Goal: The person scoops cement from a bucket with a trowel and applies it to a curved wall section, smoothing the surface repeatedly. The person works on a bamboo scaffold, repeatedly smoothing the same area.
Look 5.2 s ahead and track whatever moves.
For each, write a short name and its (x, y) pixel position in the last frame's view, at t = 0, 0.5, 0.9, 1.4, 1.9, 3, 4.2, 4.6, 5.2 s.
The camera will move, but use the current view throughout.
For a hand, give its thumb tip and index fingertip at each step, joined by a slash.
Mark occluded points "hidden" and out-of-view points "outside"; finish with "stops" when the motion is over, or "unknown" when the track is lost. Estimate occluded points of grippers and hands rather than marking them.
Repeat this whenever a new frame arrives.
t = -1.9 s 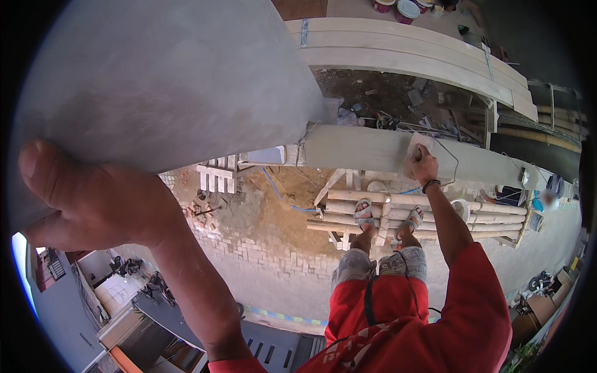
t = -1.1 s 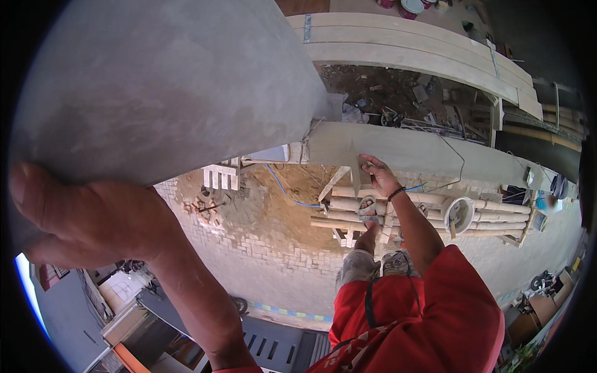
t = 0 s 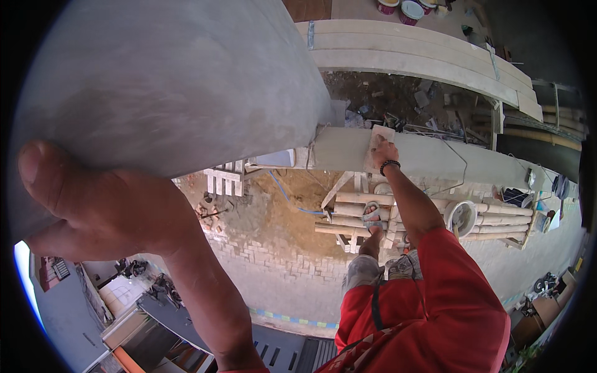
rectangular plastering trowel: (380, 149) (344, 157) (328, 151) (435, 162) (345, 149) (465, 204) (452, 187) (428, 164) (421, 160)
right hand: (373, 149)/(379, 136) (339, 160)/(343, 143) (326, 151)/(327, 143) (430, 164)/(435, 152) (340, 155)/(342, 144) (475, 199)/(466, 190) (449, 189)/(451, 175) (425, 169)/(425, 158) (416, 163)/(420, 153)

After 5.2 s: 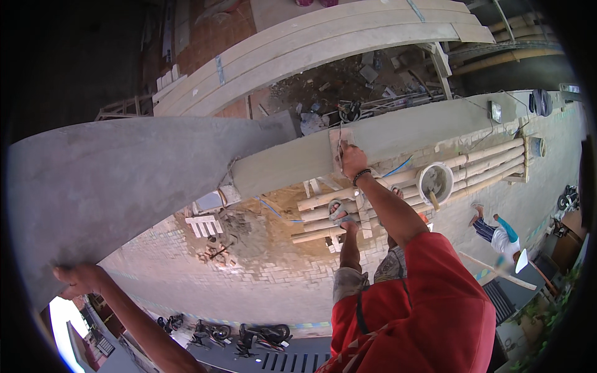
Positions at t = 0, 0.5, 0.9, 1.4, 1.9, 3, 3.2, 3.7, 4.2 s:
rectangular plastering trowel: (342, 151) (371, 142) (418, 129) (422, 126) (387, 190) (345, 144) (306, 163) (296, 167) (256, 177)
left hand: (53, 266)/(58, 285) (52, 267)/(60, 286) (56, 268)/(61, 289) (52, 265)/(57, 285) (54, 265)/(58, 282) (58, 266)/(61, 278) (58, 270)/(63, 288) (57, 264)/(53, 279) (57, 265)/(55, 269)
right hand: (338, 157)/(340, 144) (372, 145)/(373, 132) (416, 132)/(417, 120) (422, 127)/(421, 117) (391, 193)/(383, 172) (345, 145)/(343, 133) (306, 163)/(304, 152) (294, 169)/(296, 152) (252, 179)/(254, 171)

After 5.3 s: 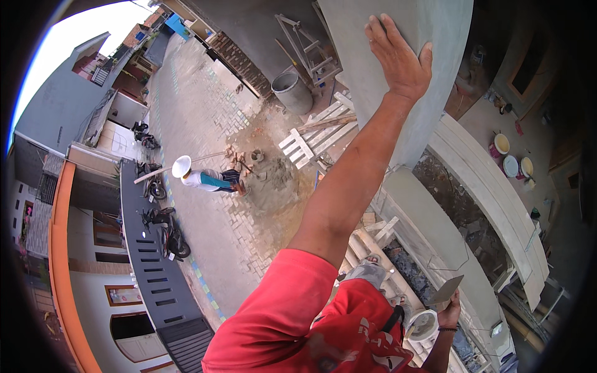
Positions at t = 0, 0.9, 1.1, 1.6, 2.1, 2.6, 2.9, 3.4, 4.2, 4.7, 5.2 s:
rectangular plastering trowel: (446, 291) (467, 311) (470, 311) (469, 314) (466, 313) (460, 310) (460, 310) (462, 306) (460, 301) stops
left hand: (427, 48)/(380, 20) (432, 50)/(391, 25) (435, 51)/(395, 24) (439, 51)/(398, 24) unknown
right hand: (452, 295)/(454, 282) (460, 300)/(465, 290) (461, 298)/(465, 289) (459, 305)/(463, 297) (458, 311)/(460, 305) (457, 318)/(458, 313) (457, 318)/(457, 314) (457, 316)/(456, 314) (457, 312)/(455, 308) (457, 308)/(455, 302) (466, 303)/(463, 296)

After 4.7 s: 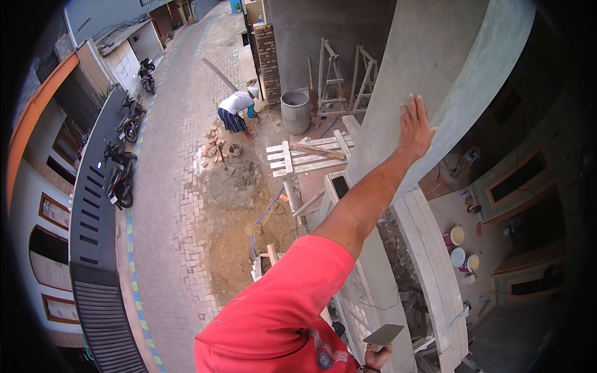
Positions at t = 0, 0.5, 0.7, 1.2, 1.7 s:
rectangular plastering trowel: (382, 336) (384, 334) (381, 335) (375, 342) (358, 372)
right hand: (381, 341)/(379, 337) (390, 340)/(388, 333) (386, 341)/(386, 333) (378, 351)/(381, 341) outside/(360, 371)

